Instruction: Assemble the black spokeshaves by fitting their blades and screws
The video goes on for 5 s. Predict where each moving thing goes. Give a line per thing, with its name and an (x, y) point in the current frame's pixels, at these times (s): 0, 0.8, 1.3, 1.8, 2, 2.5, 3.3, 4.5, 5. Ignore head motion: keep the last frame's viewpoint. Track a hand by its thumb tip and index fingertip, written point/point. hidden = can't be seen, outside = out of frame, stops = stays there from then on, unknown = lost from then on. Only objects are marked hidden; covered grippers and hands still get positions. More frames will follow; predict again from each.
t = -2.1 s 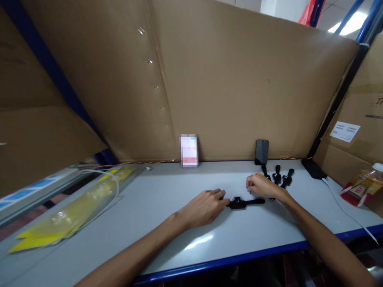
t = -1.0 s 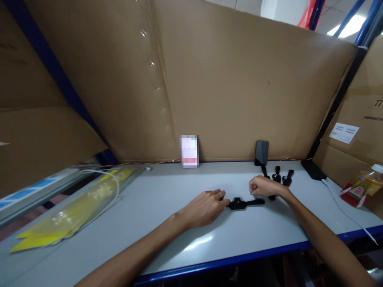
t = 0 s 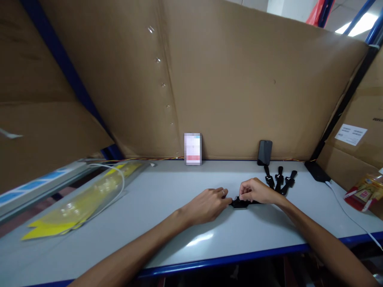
right hand: (241, 199)/(242, 199) (238, 199)/(241, 200) (238, 199)/(238, 199) (239, 194)/(241, 197) (240, 194)/(241, 196) (239, 196)/(237, 197) (238, 193)/(237, 195) (239, 191)/(243, 200) (235, 187)/(232, 190)

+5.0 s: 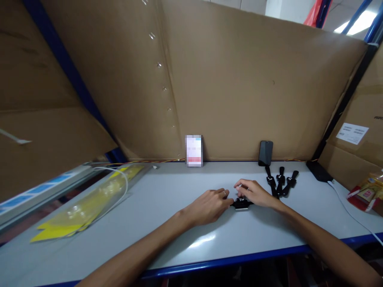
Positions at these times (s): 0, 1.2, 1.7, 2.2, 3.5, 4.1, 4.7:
right hand: (236, 188)/(234, 191) (238, 189)/(240, 196) (239, 191)/(248, 202) (240, 190)/(250, 200) (237, 190)/(249, 200) (239, 192)/(251, 203) (244, 195)/(241, 198)

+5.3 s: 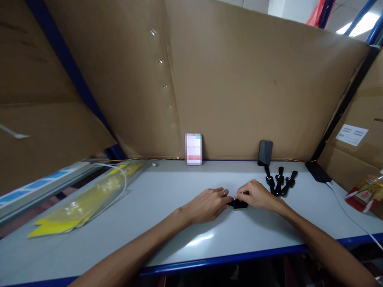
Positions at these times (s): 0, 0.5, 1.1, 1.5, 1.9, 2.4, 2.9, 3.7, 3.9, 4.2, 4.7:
black spokeshave: (240, 204) (240, 204) (240, 204) (240, 204) (240, 203) (235, 203) (235, 198) (223, 186) (223, 185) (224, 183) (213, 179)
black spokeshave: (269, 180) (269, 180) (269, 180) (269, 180) (269, 180) (269, 180) (269, 180) (265, 183) (256, 184) (236, 186) (223, 190)
black spokeshave: (279, 179) (279, 179) (279, 179) (279, 179) (279, 179) (279, 179) (279, 179) (274, 184) (265, 186) (243, 187) (228, 187)
black spokeshave: (290, 182) (290, 182) (290, 182) (290, 182) (290, 182) (290, 182) (290, 182) (285, 191) (274, 192) (251, 194) (234, 203)
left hand: (226, 204)/(230, 205) (227, 205)/(231, 204) (227, 205)/(231, 204) (226, 205)/(231, 205) (226, 204)/(230, 205) (223, 202)/(227, 203) (222, 202)/(226, 202) (216, 193)/(222, 180) (220, 192)/(222, 181) (225, 188)/(224, 178) (226, 198)/(225, 179)
right hand: (237, 195)/(244, 203) (241, 190)/(248, 199) (243, 194)/(244, 198) (244, 200)/(238, 201) (240, 200)/(239, 198) (234, 197)/(237, 197) (269, 168)/(271, 170) (268, 183)/(267, 182) (260, 185)/(259, 183) (246, 186)/(244, 183) (231, 211)/(224, 194)

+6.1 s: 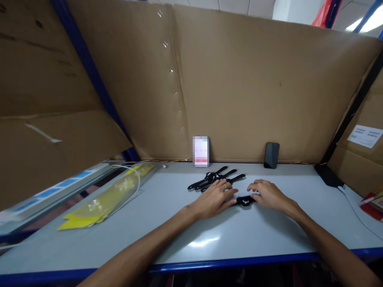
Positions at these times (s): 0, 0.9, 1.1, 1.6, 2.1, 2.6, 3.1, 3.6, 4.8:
black spokeshave: (245, 201) (242, 202) (242, 202) (249, 207) (253, 202) (251, 206) (250, 207) (244, 208) (245, 210)
left hand: (234, 199)/(239, 192) (231, 203)/(235, 203) (231, 203)/(234, 204) (233, 204)/(235, 198) (233, 204)/(237, 202) (237, 203)/(242, 196) (237, 209)/(240, 203) (236, 210)/(235, 205) (239, 213)/(228, 211)
right hand: (254, 194)/(247, 193) (251, 204)/(245, 207) (250, 205)/(243, 207) (254, 197)/(247, 197) (256, 197)/(248, 199) (262, 192)/(256, 195) (257, 202)/(253, 204) (251, 205)/(245, 205) (252, 203)/(245, 212)

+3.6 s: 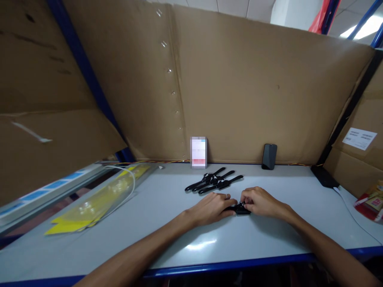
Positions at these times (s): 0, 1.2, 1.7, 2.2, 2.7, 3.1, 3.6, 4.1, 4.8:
left hand: (234, 212)/(233, 207) (237, 215)/(226, 212) stops
right hand: (249, 206)/(243, 206) (250, 205)/(243, 213) (251, 204)/(246, 212) (252, 205)/(246, 214) (252, 205)/(248, 215) (253, 204)/(251, 213) (253, 204)/(252, 213) (244, 206)/(243, 203) (245, 206)/(241, 203)

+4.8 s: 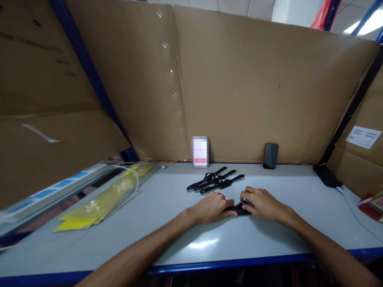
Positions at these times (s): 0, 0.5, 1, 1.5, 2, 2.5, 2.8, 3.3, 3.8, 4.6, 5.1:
black spokeshave cap plate: hidden hidden hidden hidden hidden (244, 206) (244, 206) (242, 203) (259, 177) (257, 183) (257, 180)
flat steel blade: hidden hidden hidden hidden hidden hidden hidden (243, 208) (258, 182) (254, 188) (253, 188)
small silver screw: (244, 202) (245, 201) (244, 202) (243, 203) (242, 203) (249, 190) stops
right hand: (246, 205)/(242, 202) (246, 206)/(242, 204) (247, 205)/(243, 208) (249, 203)/(243, 203) (241, 208)/(242, 208) (249, 190)/(249, 192) (249, 191)/(249, 192) (243, 206)/(244, 206) (257, 176)/(263, 181) (255, 182)/(259, 185) (257, 178)/(257, 182)

